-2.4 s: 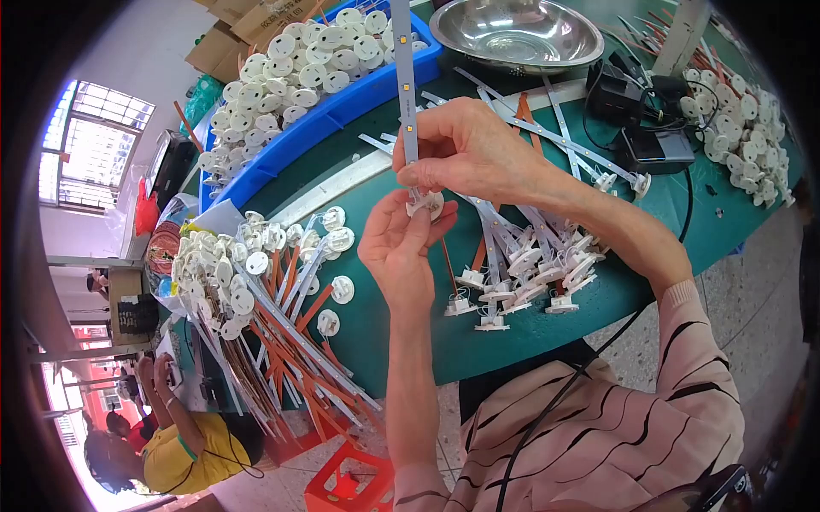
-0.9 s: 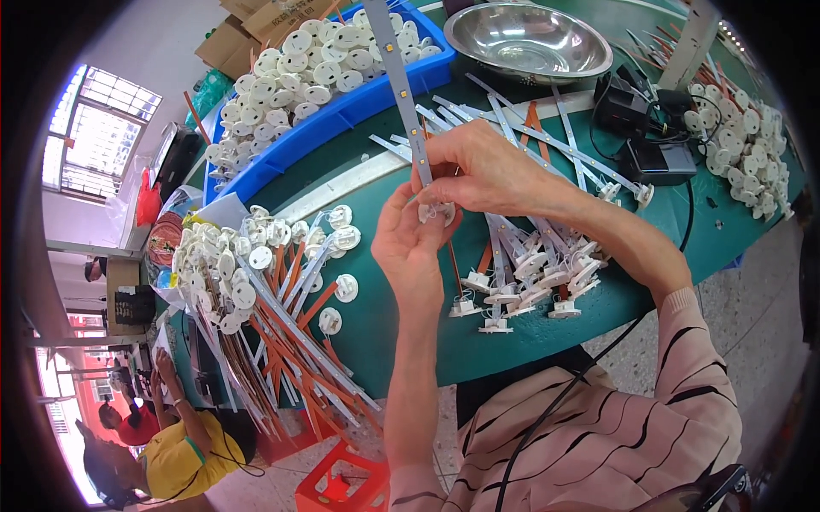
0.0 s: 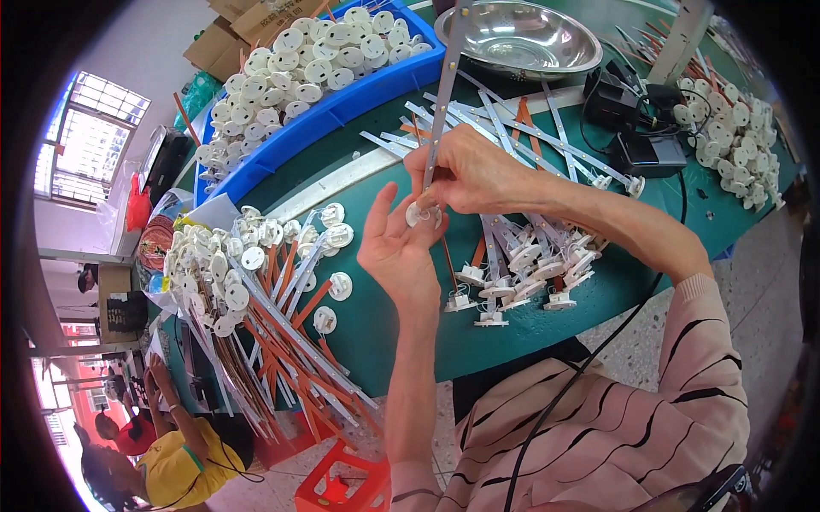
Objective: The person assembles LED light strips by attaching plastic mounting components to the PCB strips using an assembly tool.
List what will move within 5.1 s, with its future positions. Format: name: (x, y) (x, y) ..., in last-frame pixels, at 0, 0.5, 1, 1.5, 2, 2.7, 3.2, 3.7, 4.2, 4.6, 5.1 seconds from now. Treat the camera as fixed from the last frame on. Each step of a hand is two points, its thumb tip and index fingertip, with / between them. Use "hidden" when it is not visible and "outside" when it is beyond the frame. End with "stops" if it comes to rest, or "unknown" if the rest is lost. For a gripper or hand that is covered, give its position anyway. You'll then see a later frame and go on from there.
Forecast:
left hand: (430, 207)/(396, 185) (421, 215)/(390, 190) (422, 210)/(389, 184) (410, 204)/(413, 182) (416, 207)/(417, 187) (414, 206)/(412, 187) stops

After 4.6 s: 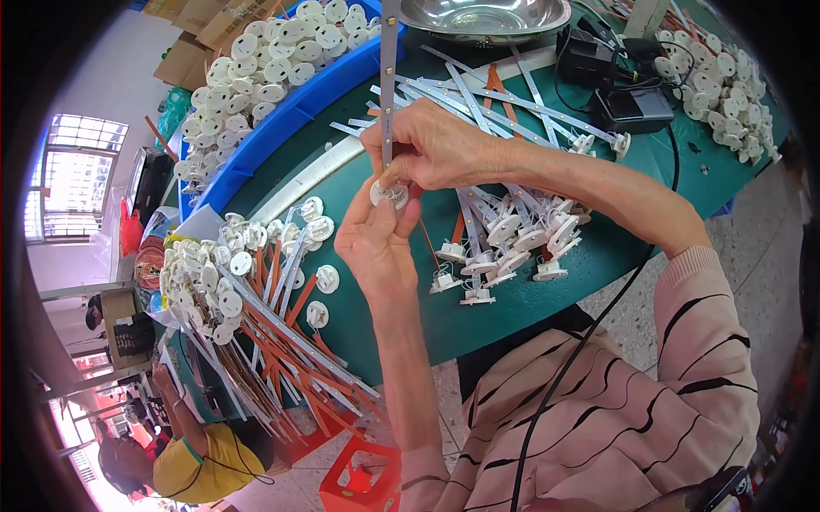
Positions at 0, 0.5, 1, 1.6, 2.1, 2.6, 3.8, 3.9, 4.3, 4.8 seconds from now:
LED strip with round white cap: (388, 84) (387, 82) (372, 76) (443, 93) hidden hidden hidden hidden hidden hidden
LED strip with round white cap: (327, 352) (327, 352) (327, 352) (327, 352) (327, 352) (327, 352) (272, 125) (294, 52) (273, 130) (417, 30)
left hand: (384, 192)/(380, 170) (384, 195)/(379, 171) (383, 195)/(377, 171) (361, 180)/(356, 171) (386, 175)/(372, 166) (385, 182)/(368, 173) (384, 181)/(367, 166) (383, 181)/(366, 167) (369, 192)/(355, 178) (381, 186)/(364, 166)
right hand: (389, 181)/(396, 172) (390, 180)/(399, 171) (390, 180)/(398, 170) (514, 162)/(499, 153) (566, 162)/(567, 141) (360, 309)/(337, 314) (346, 42)/(336, 47) (309, 43)/(294, 48) (340, 128)/(316, 126) (406, 125)/(402, 110)

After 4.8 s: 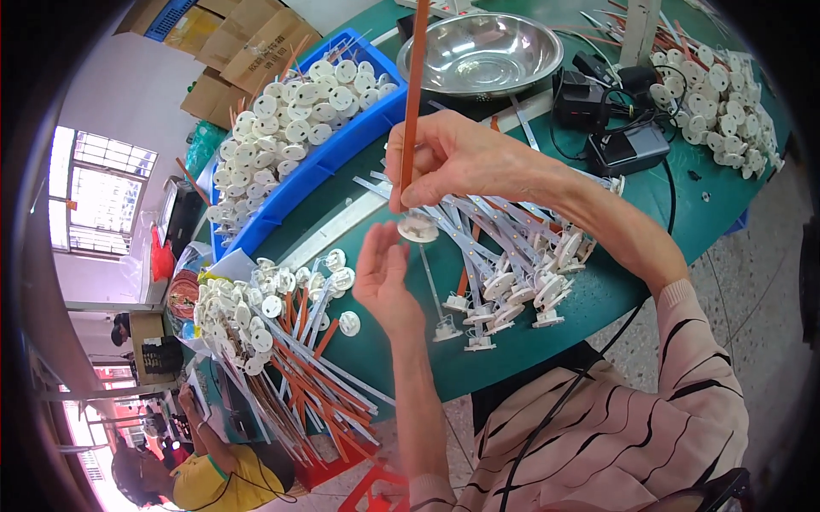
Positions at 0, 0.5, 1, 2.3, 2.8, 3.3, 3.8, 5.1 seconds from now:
LED strip with round white cap: (414, 102) (400, 140) (402, 140) (395, 151) (400, 160) (399, 154) (393, 156) (400, 155)
left hand: (393, 246)/(378, 226) (410, 254)/(386, 217) (399, 256)/(400, 218) (386, 254)/(390, 222) (387, 252)/(394, 224) (399, 248)/(408, 224) (396, 244)/(403, 224) (408, 248)/(399, 221)
right hand: (405, 204)/(402, 189) (397, 218)/(397, 216) (396, 221)/(400, 217) (389, 232)/(394, 222) (397, 243)/(398, 239) (399, 230)/(407, 232) (382, 233)/(387, 236) (403, 243)/(402, 235)

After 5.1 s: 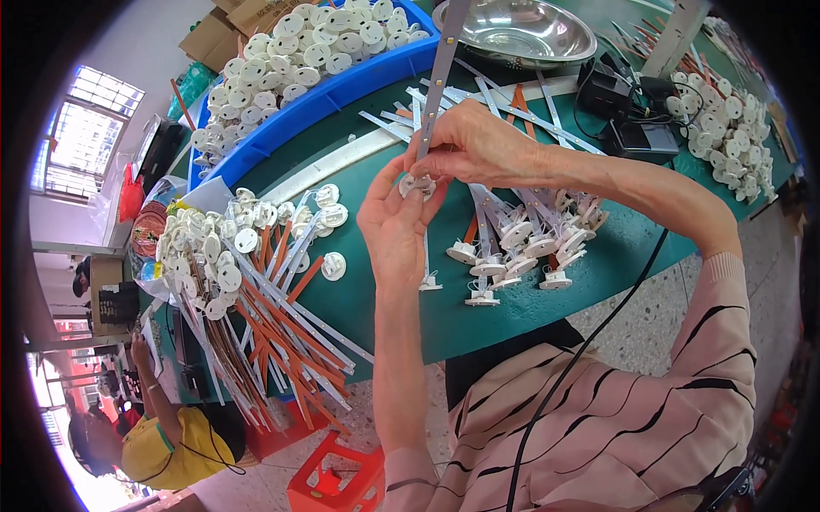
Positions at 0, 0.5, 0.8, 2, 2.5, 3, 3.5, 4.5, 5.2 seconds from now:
LED strip with round white cap: (437, 84) (432, 88) (420, 90) (339, 77) (360, 87) (322, 101) (328, 100) (362, 70) (498, 142)
left hand: (421, 184)/(413, 157) (402, 188)/(391, 161) (393, 191)/(371, 164) (382, 181)/(376, 161) (375, 192)/(369, 170) (368, 198)/(352, 175) (365, 199)/(343, 178) (377, 185)/(350, 163) (390, 173)/(377, 165)
right hand: (420, 175)/(418, 168) (406, 177)/(401, 176) (397, 179)/(391, 178) (382, 176)/(387, 162) (370, 177)/(370, 171) (359, 185)/(357, 182) (360, 185)/(360, 182) (380, 161)/(379, 154) (543, 160)/(559, 157)

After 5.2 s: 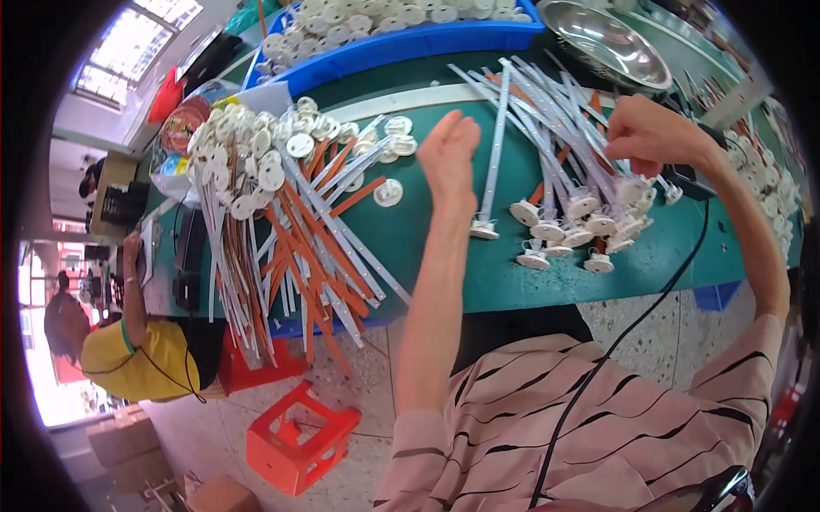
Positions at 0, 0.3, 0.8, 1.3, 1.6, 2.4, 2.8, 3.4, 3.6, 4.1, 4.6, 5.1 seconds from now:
LED strip with round white cap: (341, 207) (341, 207) (354, 187) (413, 137) (461, 41) (545, 17) (564, 38) (566, 43) (564, 43) (561, 49) (563, 54) (558, 56)
left hand: (474, 122)/(456, 115) (457, 123)/(470, 109) (453, 125)/(465, 112) (419, 185)/(402, 160) (310, 240)/(305, 211) (534, 134)/(520, 99) (520, 142)/(517, 115) (503, 131)/(493, 99) (499, 126)/(493, 98) (496, 119)/(504, 99) (503, 125)/(502, 100) (501, 124)/(499, 108)
right hand: (618, 156)/(629, 159) (410, 171)/(410, 158) (417, 156)/(407, 146) (494, 75)/(487, 74) (564, 76)/(571, 71) (546, 84)/(543, 85) (541, 84)/(546, 83) (537, 80)/(536, 82) (539, 85)/(537, 87) (537, 89)/(528, 94) (531, 97)/(525, 104) (530, 103)/(526, 109)

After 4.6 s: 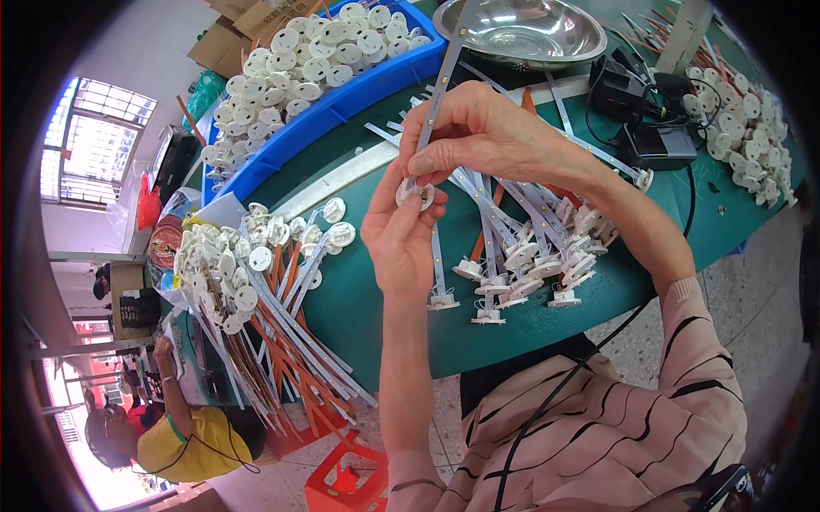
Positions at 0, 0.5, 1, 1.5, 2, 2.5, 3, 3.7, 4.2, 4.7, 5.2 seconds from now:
LED strip with round white cap: (439, 90) (437, 94) (429, 98) (424, 94) (425, 96) (421, 97) (433, 92) (442, 85) (437, 94) (440, 81) (439, 89)
left hand: (411, 194)/(408, 161) (409, 194)/(407, 173) (401, 204)/(408, 177) (412, 194)/(419, 170) (420, 194)/(416, 183) (432, 190)/(418, 172) (434, 192)/(411, 164) (418, 198)/(391, 168) (421, 200)/(392, 172) (425, 198)/(418, 167) (425, 202)/(407, 173)
right hand: (413, 168)/(415, 173) (418, 172)/(421, 176) (416, 175)/(423, 177) (417, 169)/(426, 166) (423, 167)/(429, 165) (425, 176)/(430, 172) (426, 182)/(426, 175) (412, 190)/(409, 188) (416, 190)/(412, 190) (426, 171)/(425, 170) (422, 184)/(423, 183)

